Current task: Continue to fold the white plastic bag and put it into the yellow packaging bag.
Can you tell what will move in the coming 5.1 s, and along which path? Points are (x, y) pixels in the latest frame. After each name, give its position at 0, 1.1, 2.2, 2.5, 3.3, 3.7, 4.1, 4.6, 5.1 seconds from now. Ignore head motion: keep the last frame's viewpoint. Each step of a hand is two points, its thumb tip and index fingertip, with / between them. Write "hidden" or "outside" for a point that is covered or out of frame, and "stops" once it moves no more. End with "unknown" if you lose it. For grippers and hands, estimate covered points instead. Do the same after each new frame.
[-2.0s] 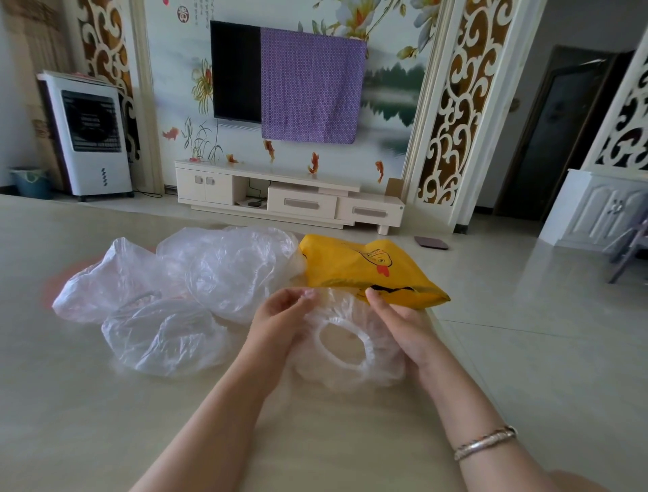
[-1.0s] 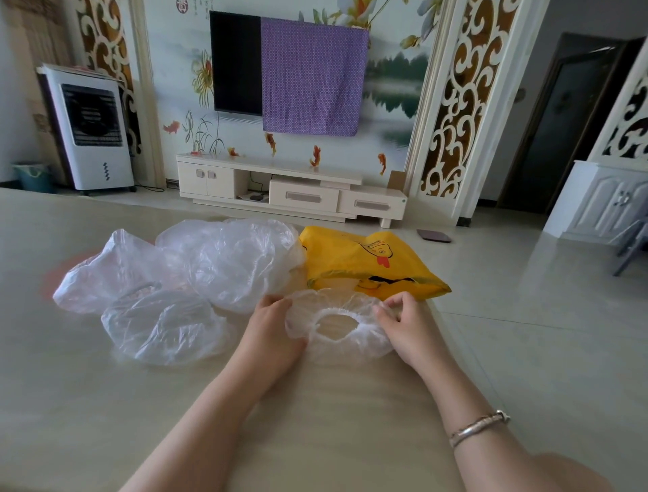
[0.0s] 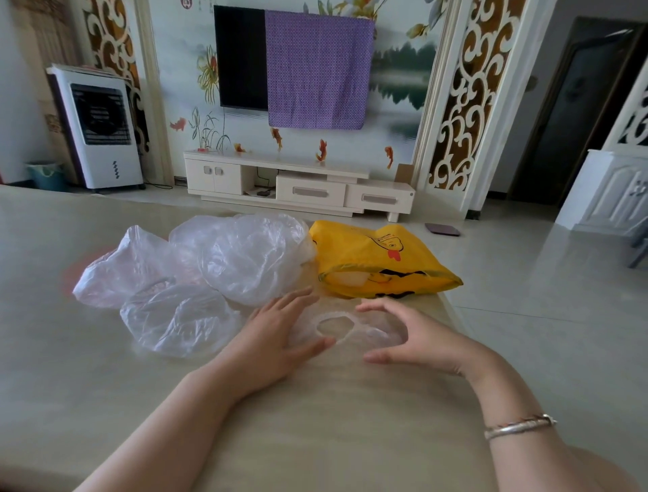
translucent white elastic plastic bag: (344, 329) (342, 318) (339, 320) (338, 324) (316, 301) (324, 317) (324, 317) (324, 316) (317, 314)
left hand: (336, 340)/(326, 292) (323, 317)/(298, 329) (304, 307)/(290, 297) (305, 274)/(310, 272) (298, 305)/(299, 280) (310, 311)/(319, 301) (311, 298)/(319, 315) (313, 324)/(306, 304) (313, 316)/(301, 290)
right hand: (361, 357)/(353, 307) (373, 304)/(366, 327) (369, 299)/(382, 310) (376, 286)/(381, 293) (323, 329)/(330, 281) (338, 339)/(337, 333) (327, 317)/(340, 339) (343, 297)/(363, 287) (326, 345)/(316, 321)

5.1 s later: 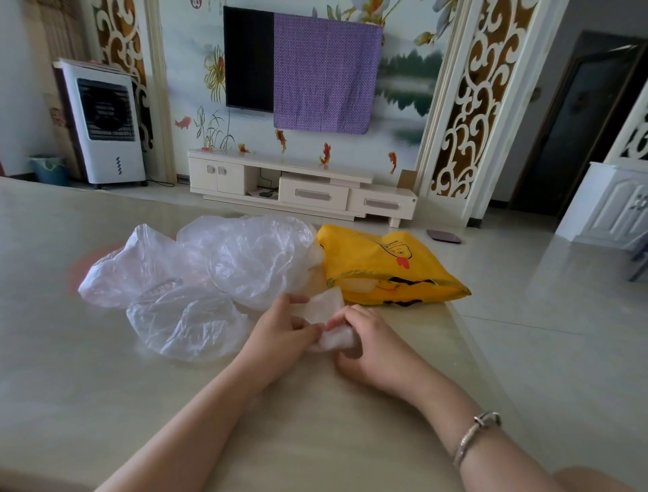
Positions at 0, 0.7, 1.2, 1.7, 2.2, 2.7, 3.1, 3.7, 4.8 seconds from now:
translucent white elastic plastic bag: (326, 321) (329, 324) (334, 334) (336, 335) (341, 319) (371, 303) hidden hidden hidden
left hand: (322, 323)/(310, 296) (322, 321)/(321, 314) (327, 311)/(328, 285) (329, 327)/(326, 297) (336, 317)/(325, 300) (350, 292)/(346, 283) (339, 285)/(342, 272) (330, 297)/(335, 282) (280, 284)/(293, 263)
right hand: (334, 352)/(325, 328) (342, 310)/(345, 324) (331, 316)/(347, 320) (333, 320)/(341, 320) (348, 304)/(357, 301) (390, 306)/(377, 302) (356, 291)/(355, 275) (364, 300)/(361, 286) (353, 301)/(335, 302)

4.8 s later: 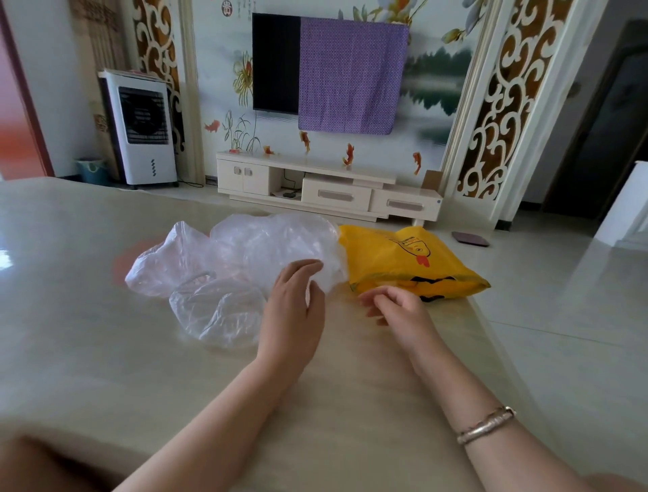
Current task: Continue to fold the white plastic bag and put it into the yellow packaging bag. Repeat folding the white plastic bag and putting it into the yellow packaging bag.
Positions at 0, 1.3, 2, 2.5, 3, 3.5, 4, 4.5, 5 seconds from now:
translucent white elastic plastic bag: (307, 259) (400, 303) (381, 312) (386, 324) (382, 319) (385, 323) (391, 332) (397, 322) (390, 326)
left hand: (308, 279)/(321, 259) (345, 262)/(358, 282) (341, 263)/(355, 273) (355, 275)/(341, 283) (337, 307)/(348, 277) (371, 318)/(378, 290) (356, 310)/(370, 289) (385, 325)/(378, 319) (358, 303)/(354, 319)
right hand: (378, 298)/(360, 298) (434, 266)/(418, 274) (412, 293)/(406, 303) (419, 292)/(420, 299) (423, 310)/(418, 293) (399, 316)/(393, 291) (386, 351)/(392, 309) (426, 313)/(426, 324) (420, 307)/(425, 323)

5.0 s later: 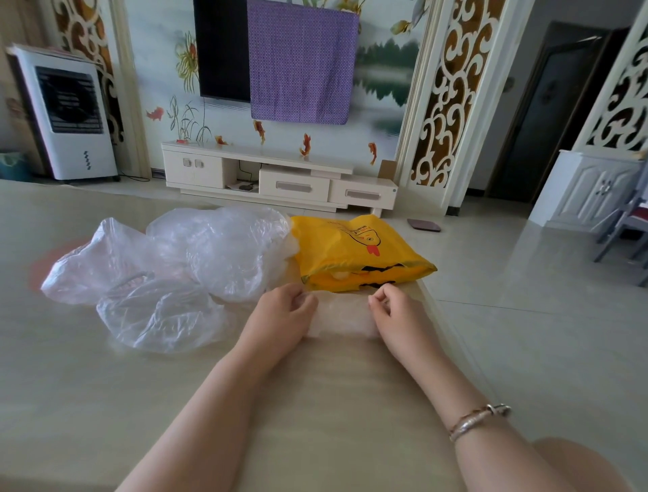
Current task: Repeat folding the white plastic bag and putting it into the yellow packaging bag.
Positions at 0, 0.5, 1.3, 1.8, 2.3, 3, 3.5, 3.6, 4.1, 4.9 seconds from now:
translucent white elastic plastic bag: (341, 314) (335, 321) (355, 320) (325, 298) (345, 316) (348, 313) (347, 306) (347, 302) (345, 312) (343, 315)
left hand: (309, 295)/(305, 311) (285, 297)/(288, 297) (352, 305)/(354, 299) (318, 290)/(319, 269) (332, 307)/(340, 307) (334, 320)/(325, 302) (336, 307)/(326, 293) (345, 309)/(329, 289) (326, 303)/(327, 309) (317, 308)/(325, 304)
right hand: (370, 294)/(375, 309) (363, 301)/(380, 297) (392, 266)/(380, 281) (339, 332)/(331, 298) (346, 335)/(351, 335) (366, 307)/(369, 304) (351, 332)/(343, 317) (355, 324)/(343, 314) (360, 303)/(360, 305) (358, 305)/(361, 305)

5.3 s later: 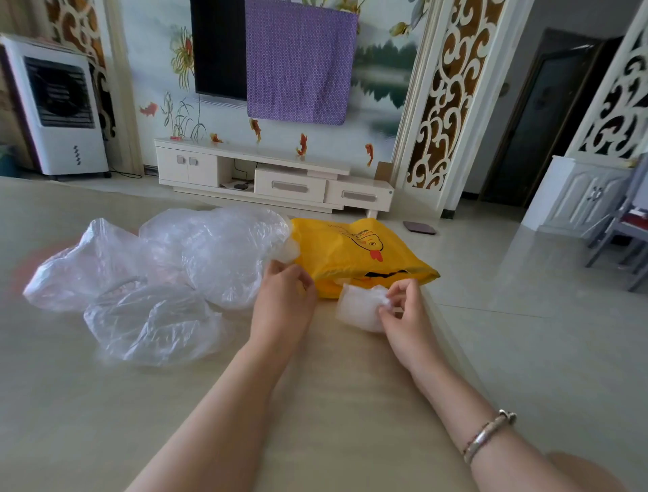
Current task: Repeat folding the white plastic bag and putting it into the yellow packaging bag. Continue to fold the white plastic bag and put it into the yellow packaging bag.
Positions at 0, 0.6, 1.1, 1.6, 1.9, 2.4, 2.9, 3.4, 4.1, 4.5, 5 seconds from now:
translucent white elastic plastic bag: hidden hidden hidden (249, 247) (322, 265) (344, 302) (379, 299) (360, 315) (344, 290) (355, 303) (351, 307)
left hand: (310, 285)/(314, 285) (286, 287)/(301, 272) (282, 284)/(303, 274) (258, 270)/(257, 256) (287, 274)/(314, 254) (345, 286)/(336, 277) (346, 283)/(335, 280) (326, 256)/(354, 289) (312, 268)/(285, 283) (304, 261)/(299, 290) (294, 281)/(296, 284)
right hand: (383, 302)/(386, 295) (320, 273)/(316, 265) (336, 296)/(327, 269) (354, 306)/(331, 288) (362, 288)/(349, 279) (341, 284)/(336, 284) (400, 281)/(387, 279) (371, 278)/(366, 275) (388, 275)/(381, 284) (405, 271)/(393, 286) (396, 286)/(391, 289)

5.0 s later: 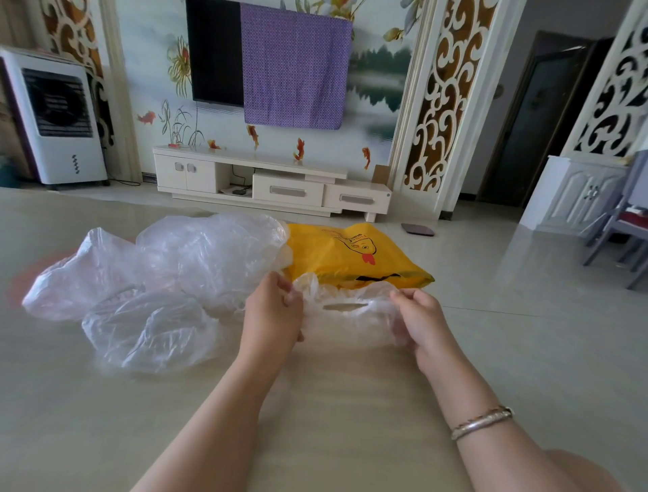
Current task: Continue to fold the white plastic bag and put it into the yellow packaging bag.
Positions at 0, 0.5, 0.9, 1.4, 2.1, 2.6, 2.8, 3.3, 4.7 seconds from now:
translucent white elastic plastic bag: (347, 312) (353, 329) (352, 334) (367, 336) (357, 330) (350, 320) (343, 325) (334, 329) (359, 337)
left hand: (291, 287)/(292, 290) (315, 300)/(298, 279) (347, 340)/(339, 301) (361, 370)/(345, 334) (352, 313)/(328, 328) (314, 297)/(319, 327) (306, 300)/(303, 314) (280, 313)/(277, 300) (343, 311)/(333, 294)
right hand: (391, 290)/(387, 293) (399, 295)/(403, 297) (367, 324)/(365, 299) (382, 301)/(376, 307) (370, 326)/(372, 324) (383, 299)/(383, 315) (369, 308)/(381, 319) (363, 317)/(382, 325) (376, 356)/(364, 316)

